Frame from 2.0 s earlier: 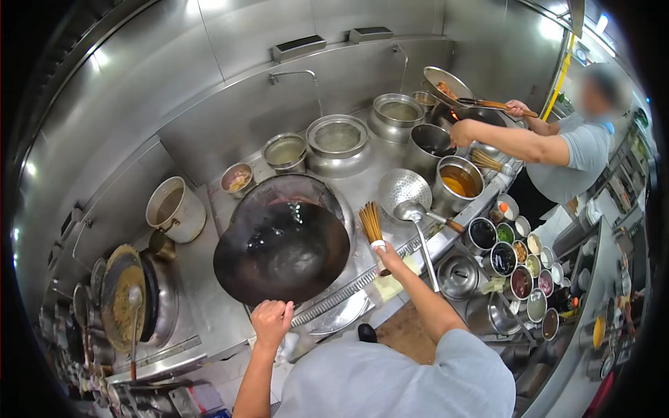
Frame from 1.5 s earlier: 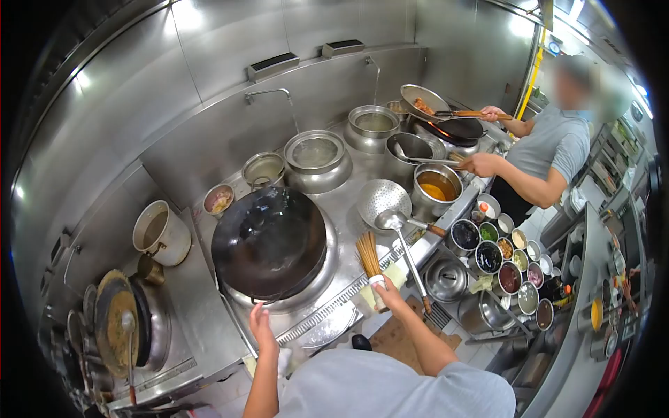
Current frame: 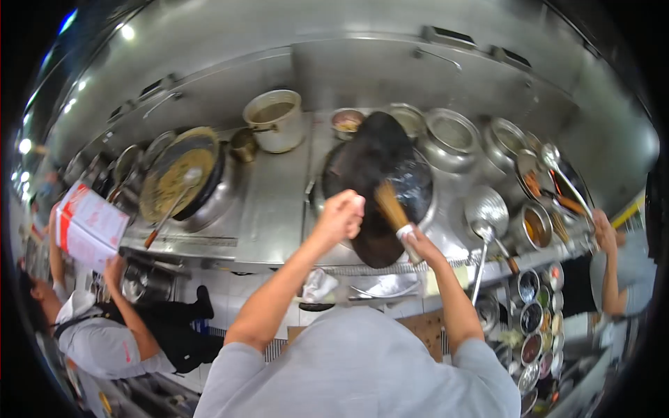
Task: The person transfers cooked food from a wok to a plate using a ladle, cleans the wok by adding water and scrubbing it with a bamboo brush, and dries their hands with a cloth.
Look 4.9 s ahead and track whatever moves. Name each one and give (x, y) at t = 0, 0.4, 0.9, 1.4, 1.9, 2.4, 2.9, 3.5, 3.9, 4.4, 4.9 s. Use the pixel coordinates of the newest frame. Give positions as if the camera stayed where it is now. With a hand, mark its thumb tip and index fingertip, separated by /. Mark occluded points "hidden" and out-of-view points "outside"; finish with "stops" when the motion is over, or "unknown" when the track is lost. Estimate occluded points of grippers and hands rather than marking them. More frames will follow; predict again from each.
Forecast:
large black wok: (377, 189) (380, 189) (368, 207) (382, 184) stops
bamboo wok brush: (397, 219) (415, 242) (456, 217) (443, 252) stops
left hand: (360, 194)/(355, 209) (352, 181)/(350, 197) (314, 171)/(316, 183) (368, 226)/(372, 221) (385, 234)/(389, 226) (381, 244)/(384, 230) (383, 247)/(380, 220) (388, 325)/(399, 313) (330, 347)/(331, 343) (305, 332)/(306, 325) (364, 345)/(360, 334)
right hand: (404, 234)/(410, 221) (425, 261)/(428, 244) (449, 231)/(459, 226) (444, 270)/(457, 258) (433, 353)/(437, 347) outside outside outside/(392, 417) (405, 395)/(413, 389) (426, 317)/(429, 317) (424, 294)/(423, 291)

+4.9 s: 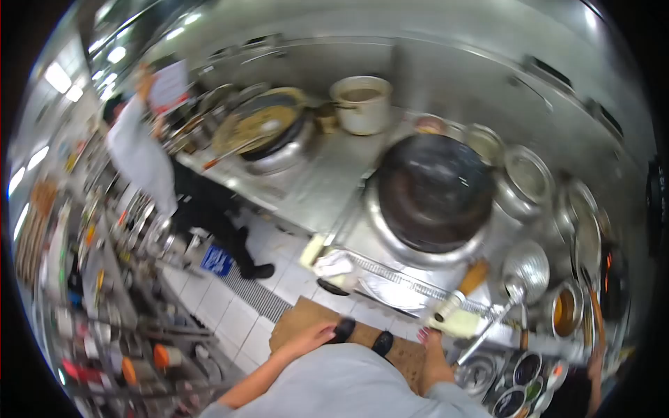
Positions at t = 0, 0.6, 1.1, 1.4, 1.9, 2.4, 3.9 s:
white cloth: (334, 264) (334, 264) (341, 264) (335, 256) (278, 277) (286, 301) (403, 267)
long-handled steel ladle: (487, 328) (487, 328) (487, 328) (487, 328) (497, 313) (537, 210) (435, 237)
left hand: (334, 332)/(338, 321) (359, 332)/(360, 321) (335, 274)/(341, 253) (331, 262)/(331, 248) (268, 270)/(287, 268) (279, 294)/(293, 288) (397, 276)/(408, 261)
right hand: (431, 324)/(432, 321) (409, 343)/(409, 342) (419, 359)/(418, 358) (428, 356)/(436, 348) (475, 323)/(477, 326) (528, 217)/(531, 221) (428, 275)/(446, 258)

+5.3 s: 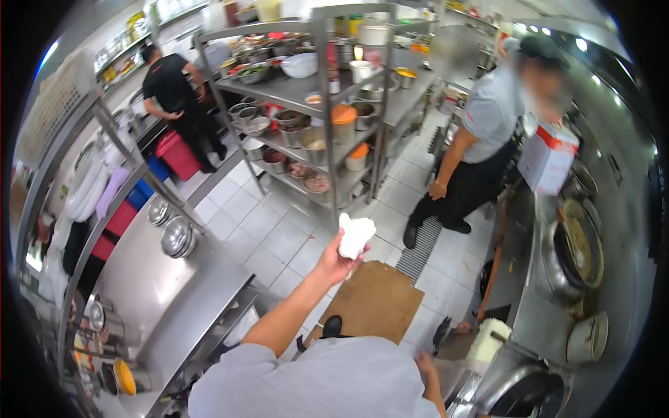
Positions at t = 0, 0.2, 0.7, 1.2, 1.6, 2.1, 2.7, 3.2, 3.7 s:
white cloth: (355, 235) (313, 249) (232, 295) (238, 311) (124, 226) (108, 178) (112, 180) (107, 188) (107, 188)
left hand: (343, 228)/(360, 226) (301, 238)/(314, 238) (216, 297)/(226, 289) (219, 315)/(230, 304) (114, 233)/(114, 224) (102, 192)/(103, 178) (107, 194)/(103, 179) (187, 302)/(177, 288) (205, 313)/(196, 303)
right hand: (414, 355)/(417, 349) (404, 368)/(405, 366) (412, 299)/(410, 297) (370, 309)/(366, 304) (381, 317)/(380, 315) (349, 300)/(349, 297) (302, 276)/(300, 264) (220, 271)/(215, 256) (224, 270)/(221, 256)

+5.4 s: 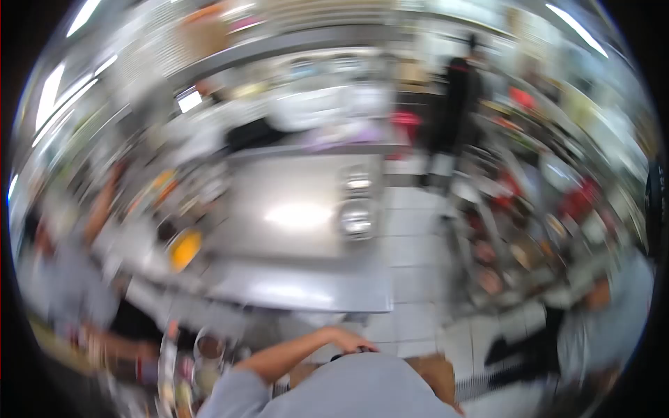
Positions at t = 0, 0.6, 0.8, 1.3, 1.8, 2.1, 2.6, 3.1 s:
left hand: (358, 357)/(378, 351) (367, 363)/(373, 361) (376, 366)/(381, 368) (388, 373)/(394, 372) (377, 400)/(380, 401) outside outside unknown
right hand: (422, 379)/(420, 374) (389, 297)/(396, 281) (365, 291)/(369, 277) (376, 300)/(376, 286) (419, 417)/(423, 417) outside outside outside

